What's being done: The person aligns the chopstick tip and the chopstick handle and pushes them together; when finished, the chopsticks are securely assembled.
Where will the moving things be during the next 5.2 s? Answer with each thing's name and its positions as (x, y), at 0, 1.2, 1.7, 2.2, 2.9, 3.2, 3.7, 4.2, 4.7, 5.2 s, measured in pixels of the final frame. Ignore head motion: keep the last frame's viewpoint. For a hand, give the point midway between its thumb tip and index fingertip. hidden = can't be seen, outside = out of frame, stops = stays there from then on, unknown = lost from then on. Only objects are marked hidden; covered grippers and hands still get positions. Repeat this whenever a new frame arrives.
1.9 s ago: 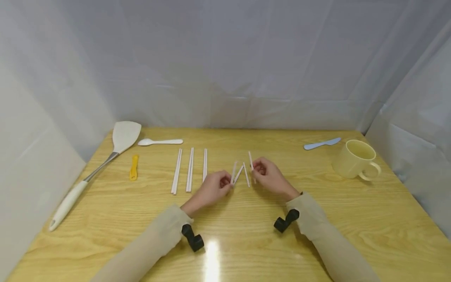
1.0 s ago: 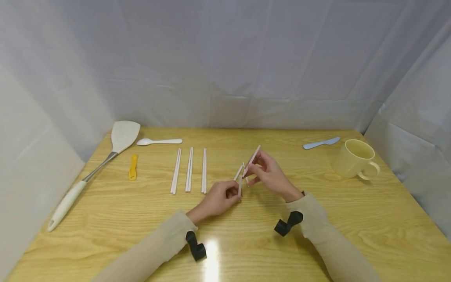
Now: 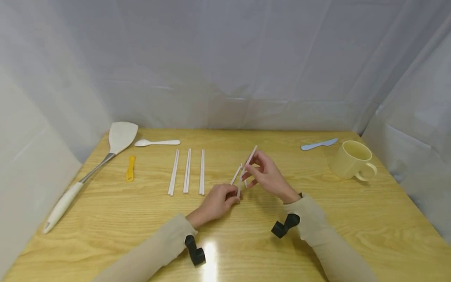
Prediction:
white chopstick handle: (239, 190) (240, 189) (239, 188) (243, 196) (241, 197) (228, 186) (219, 185) (218, 180) stops
white chopstick tip: (249, 161) (247, 163) (244, 164) (244, 163) (244, 163) (231, 154) (218, 162) stops
left hand: (234, 197) (234, 196) (233, 197) (236, 190) (237, 189) (226, 178) (215, 181) (216, 179) (224, 185) (225, 186)
right hand: (239, 163) (237, 168) (235, 171) (236, 169) (238, 168) (242, 167) (242, 171) (239, 179) stops

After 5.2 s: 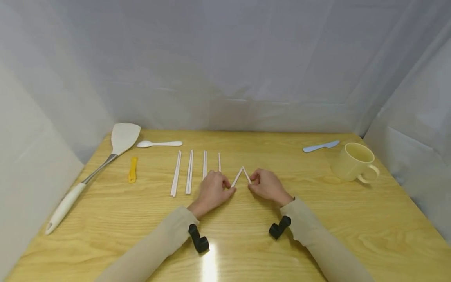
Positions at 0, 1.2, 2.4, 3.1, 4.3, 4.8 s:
white chopstick handle: (237, 178) (252, 181) (248, 188) (248, 188) (252, 196) (246, 192)
white chopstick tip: (247, 176) (261, 155) (254, 159) stops
left hand: (227, 188) (239, 189) (242, 199) (243, 199) (247, 193) (242, 189)
right hand: (243, 181) (253, 165) (243, 167) (242, 170) (244, 172) (246, 164)

